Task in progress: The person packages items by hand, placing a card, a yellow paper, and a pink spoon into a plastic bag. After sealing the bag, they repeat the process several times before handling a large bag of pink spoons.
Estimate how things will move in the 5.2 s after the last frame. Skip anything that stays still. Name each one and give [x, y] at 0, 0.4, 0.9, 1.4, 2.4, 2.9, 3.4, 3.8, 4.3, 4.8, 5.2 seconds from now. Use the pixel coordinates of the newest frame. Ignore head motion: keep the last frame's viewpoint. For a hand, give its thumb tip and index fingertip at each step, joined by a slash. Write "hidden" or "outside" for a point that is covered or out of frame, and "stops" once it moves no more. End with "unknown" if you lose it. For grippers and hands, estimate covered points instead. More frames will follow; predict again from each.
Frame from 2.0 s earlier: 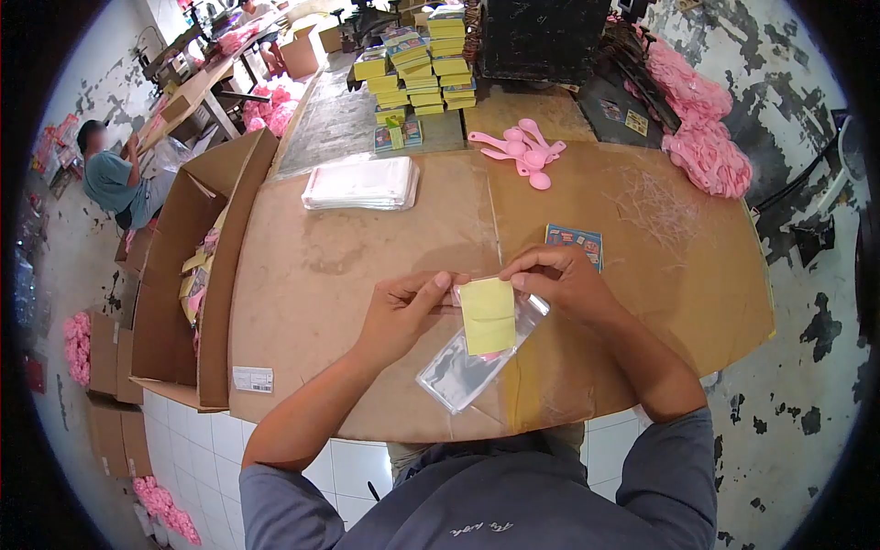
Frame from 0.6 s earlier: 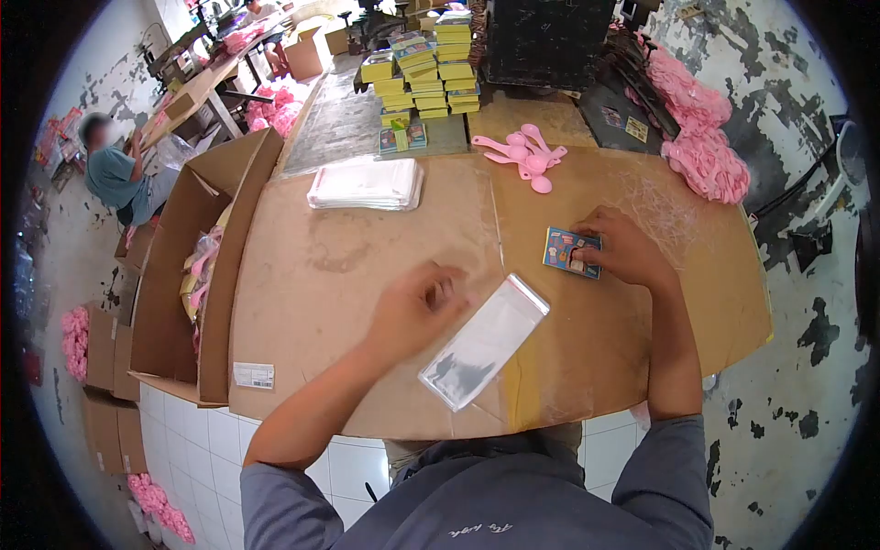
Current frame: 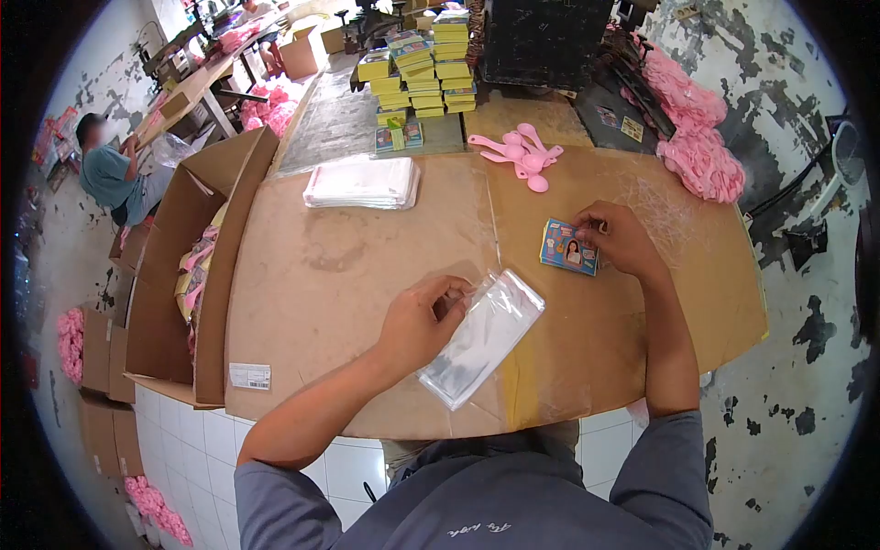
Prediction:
blue picture card with yellow back: [569, 246] [560, 292] [518, 323] [513, 258] [461, 300] [459, 311] [455, 311] [456, 311] [455, 310] [461, 324] [464, 329]
clear plastic bag: [481, 334] [477, 335] [460, 287] [466, 326] [464, 301] [462, 297] [458, 297] [460, 297] [462, 293] [469, 312] [470, 316]
pink plastic spoon: hidden hidden hidden hidden hidden hidden hidden [521, 194] [521, 214] [507, 270] [493, 266]
bunch of pink plastic spoons: [523, 154] [523, 154] [523, 154] [523, 154] [523, 154] [523, 154] [501, 189] stops
left hand: [464, 303]/[463, 290] [461, 305]/[462, 293] [439, 279]/[444, 257] [460, 291]/[454, 261] [456, 287]/[445, 248] [457, 293]/[456, 260] [456, 289]/[459, 269] [453, 285]/[460, 267] [455, 285]/[455, 257] [466, 302]/[473, 281] [466, 301]/[471, 278]
right hand: [582, 235]/[580, 227] [567, 286]/[560, 274] [526, 308]/[523, 302] [522, 246]/[515, 235] [494, 294]/[488, 271] [525, 206]/[514, 197] [527, 188]/[521, 178] [525, 194]/[520, 179] [548, 209]/[538, 198] [531, 255]/[519, 234] [515, 251]/[506, 226]

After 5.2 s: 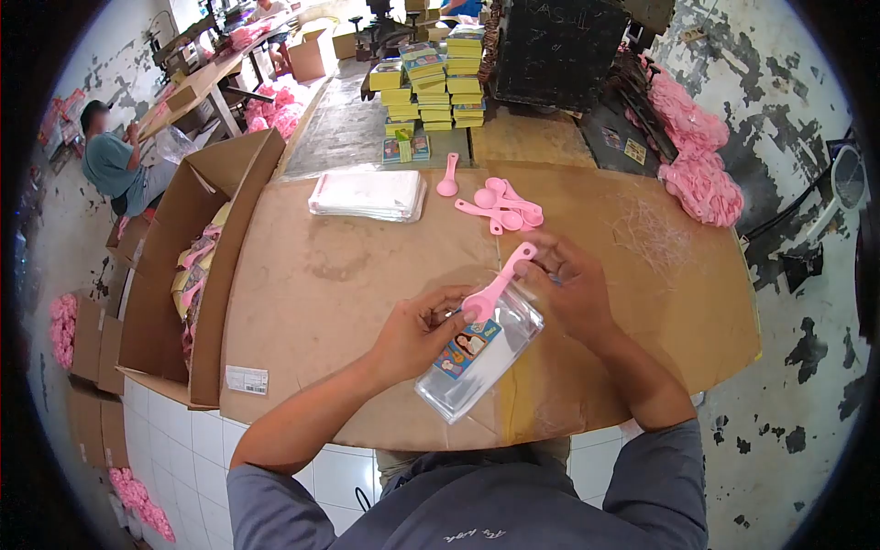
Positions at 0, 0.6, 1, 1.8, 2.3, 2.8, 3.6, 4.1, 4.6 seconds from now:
blue picture card with yellow back: [466, 345] [458, 355] [458, 355] [459, 354] [459, 351] [466, 331] [482, 326] stops
clear plastic bag: [473, 333] [468, 338] [495, 324] [459, 347] [462, 331] [466, 317] [482, 319] stops
pink plastic spoon: [498, 285] [455, 354] [496, 328] hidden hidden hidden hidden [481, 365] [482, 365]
left hand: [469, 317]/[475, 295] [468, 319]/[480, 309] [459, 315]/[470, 273] [452, 315]/[452, 274] [453, 306]/[453, 265] [444, 292]/[445, 258] [455, 299]/[464, 284] [446, 295]/[461, 290] [453, 300]/[462, 289]
right hand: [520, 272]/[512, 246] [512, 305]/[489, 264] [517, 300]/[506, 298] [467, 301]/[466, 273] [558, 248]/[560, 253] [655, 219]/[651, 189] [503, 296]/[492, 285] [511, 291]/[496, 288] [505, 301]/[494, 283]

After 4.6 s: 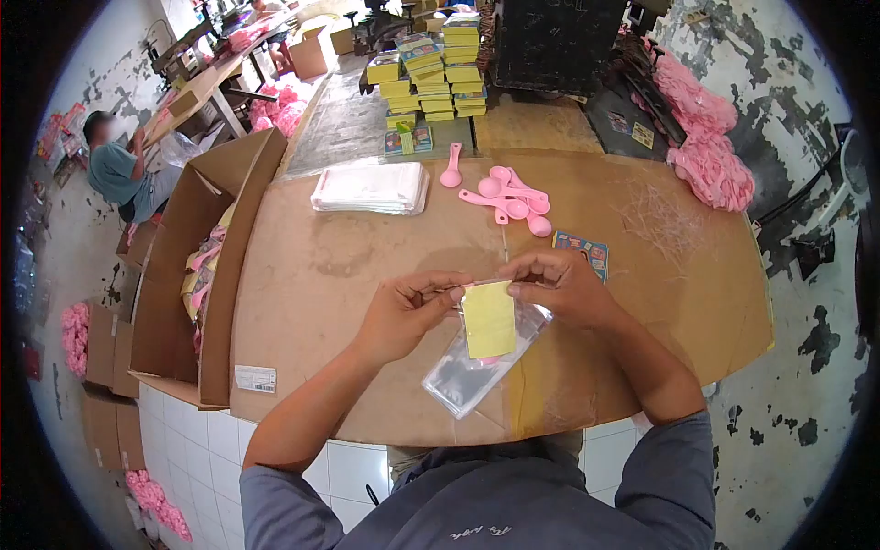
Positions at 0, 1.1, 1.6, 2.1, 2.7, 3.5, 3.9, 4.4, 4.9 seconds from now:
blue picture card with yellow back: [582, 254] [580, 257] [552, 289] [517, 327] [530, 279] [486, 305] [463, 326] [460, 320] [462, 333]
clear plastic bag: [470, 371] [491, 347] [486, 339] [449, 309] [481, 341] [472, 329] [462, 323] [455, 318] [464, 329]
pink plastic spoon: hidden hidden hidden hidden hidden hidden hidden [516, 207] [508, 285]
left hand: [456, 293]/[466, 282] [480, 311]/[470, 293] [473, 307]/[468, 297] [443, 284]/[445, 268] [477, 315]/[479, 282] [473, 309]/[468, 267] [468, 306]/[468, 272] [466, 300]/[469, 275] [469, 301]/[475, 285]
right hand: [511, 293]/[499, 274] [585, 261]/[588, 241] [549, 309]/[539, 303] [530, 314]/[520, 305] [541, 275]/[539, 254] [509, 304]/[506, 276] [511, 297]/[500, 284] [546, 209]/[536, 199] [546, 268]/[535, 262]

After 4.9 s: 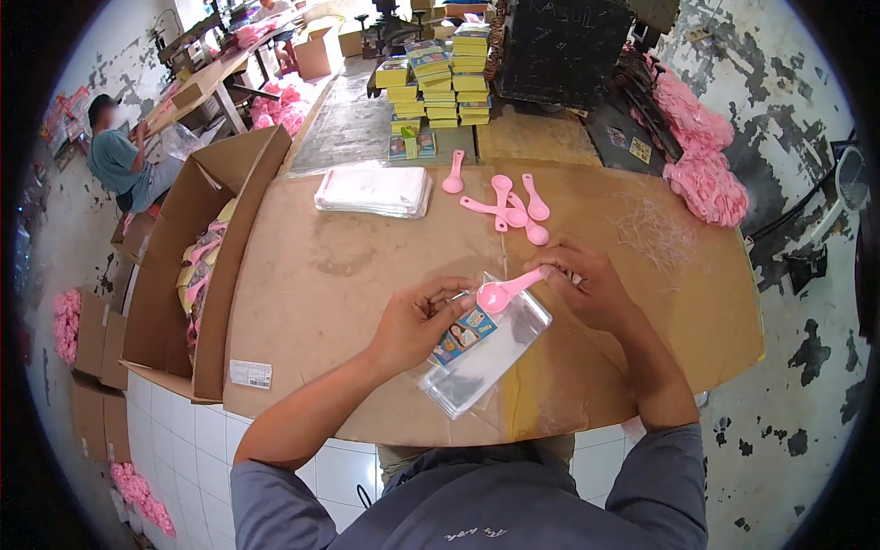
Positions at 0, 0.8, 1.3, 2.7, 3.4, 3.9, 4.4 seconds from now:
blue picture card with yellow back: [461, 334] [481, 360] hidden [473, 358] [465, 323] [468, 327] [485, 326]
clear plastic bag: [467, 327] [481, 349] [495, 321] [473, 358] [467, 311] [469, 311] [481, 304]
pink plastic spoon: [507, 289] [474, 356] [493, 321] hidden [455, 359] [479, 294] [491, 290]
left hand: [469, 303]/[475, 289] [480, 316]/[493, 317] [445, 277]/[468, 298] [473, 322]/[476, 283] [458, 288]/[464, 274] [459, 288]/[462, 276] [462, 295]/[469, 283]
right hand: [544, 273]/[535, 267] [520, 320]/[501, 307] [562, 269]/[556, 253] [497, 286]/[494, 271] [704, 251]/[702, 216] [543, 289]/[538, 259] [500, 294]/[493, 286]

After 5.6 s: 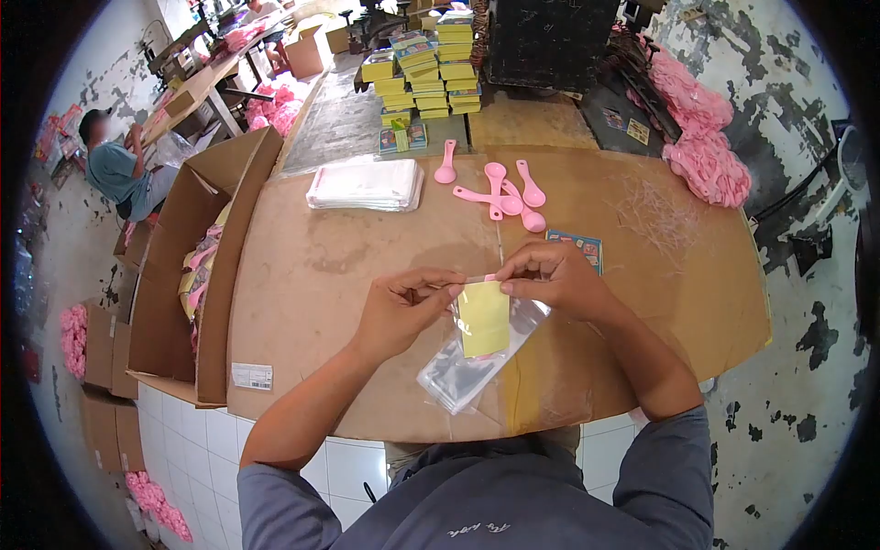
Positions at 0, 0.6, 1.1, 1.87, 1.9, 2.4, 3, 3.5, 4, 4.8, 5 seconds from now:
blue picture card with yellow back: [484, 319] [481, 289] [187, 246] hidden hidden hidden hidden hidden hidden hidden hidden
clear plastic bag: [484, 319] [480, 289] [187, 246] hidden hidden hidden hidden hidden hidden hidden hidden
pink plastic spoon: [490, 279] [480, 249] hidden hidden hidden hidden hidden hidden hidden hidden hidden
blue picture card with yellow back: [576, 250] [576, 250] [576, 250] [563, 235] [557, 244] [515, 273] [488, 305] [445, 326] [440, 315] [451, 326] [449, 338]
clear plastic bag: hidden [477, 353] [477, 353] [463, 319] [458, 305] [456, 342] [462, 337] [436, 327] [434, 308] [451, 326] [452, 332]
pink plastic spoon: [447, 164] [447, 164] [447, 164] [447, 164] [447, 164] [447, 164] [447, 164] [447, 164] [434, 158] [501, 281] [485, 295]
left hand: [452, 289]/[460, 279] [460, 301]/[462, 293] [345, 219]/[356, 205] [463, 304]/[457, 288] [464, 304]/[457, 285] [468, 305]/[444, 245] [471, 311]/[452, 247] [455, 285]/[444, 249] [447, 285]/[448, 259] [463, 308]/[465, 287] [465, 314]/[469, 296]
right hand: [506, 289]/[498, 280] [508, 292]/[495, 260] [577, 239]/[575, 213] [575, 243]/[575, 227] [569, 246]/[568, 231] [528, 269]/[521, 248] [498, 293]/[493, 276] [487, 232]/[477, 214] [467, 174]/[451, 156] [512, 280]/[494, 261] [500, 290]/[471, 260]

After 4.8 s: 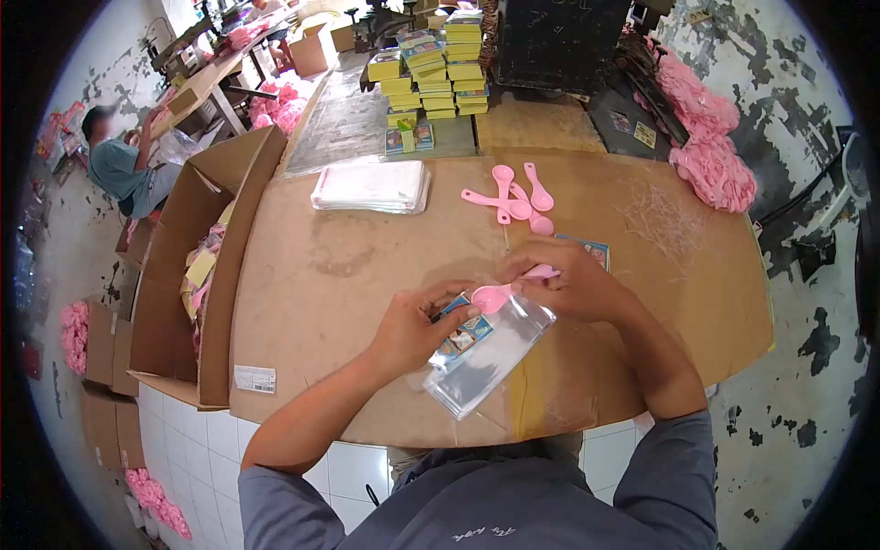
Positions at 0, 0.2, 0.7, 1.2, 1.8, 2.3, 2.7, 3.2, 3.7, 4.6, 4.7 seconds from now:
blue picture card with yellow back: [459, 333] [457, 345] [463, 370] [477, 359] [501, 340] [467, 359] [470, 366] [470, 337] [475, 336] [491, 322] [492, 322]
clear plastic bag: [461, 334] [461, 343] [467, 354] [521, 312] [500, 329] [472, 342] [473, 358] [472, 315] [474, 313] [490, 324] [490, 324]
pink plastic spoon: [510, 287] [495, 302] [462, 354] [518, 329] [482, 319] [455, 394] [462, 386] [469, 378] [477, 375] [490, 356] [492, 358]
left hand: [470, 313]/[473, 292] [473, 320]/[476, 301] [480, 327]/[491, 310] [470, 312]/[481, 279] [480, 331]/[486, 284] [461, 310]/[467, 283] [470, 325]/[469, 279] [457, 294]/[450, 252] [456, 287]/[454, 256] [457, 299]/[470, 284] [458, 298]/[472, 283]
right hand: [521, 286]/[503, 267] [510, 296]/[480, 266] [542, 299]/[454, 282] [534, 318]/[528, 313] [502, 300]/[487, 287] [492, 284]/[489, 265] [486, 291]/[484, 270] [680, 223]/[673, 209] [530, 300]/[522, 263] [516, 291]/[504, 286] [519, 292]/[505, 286]

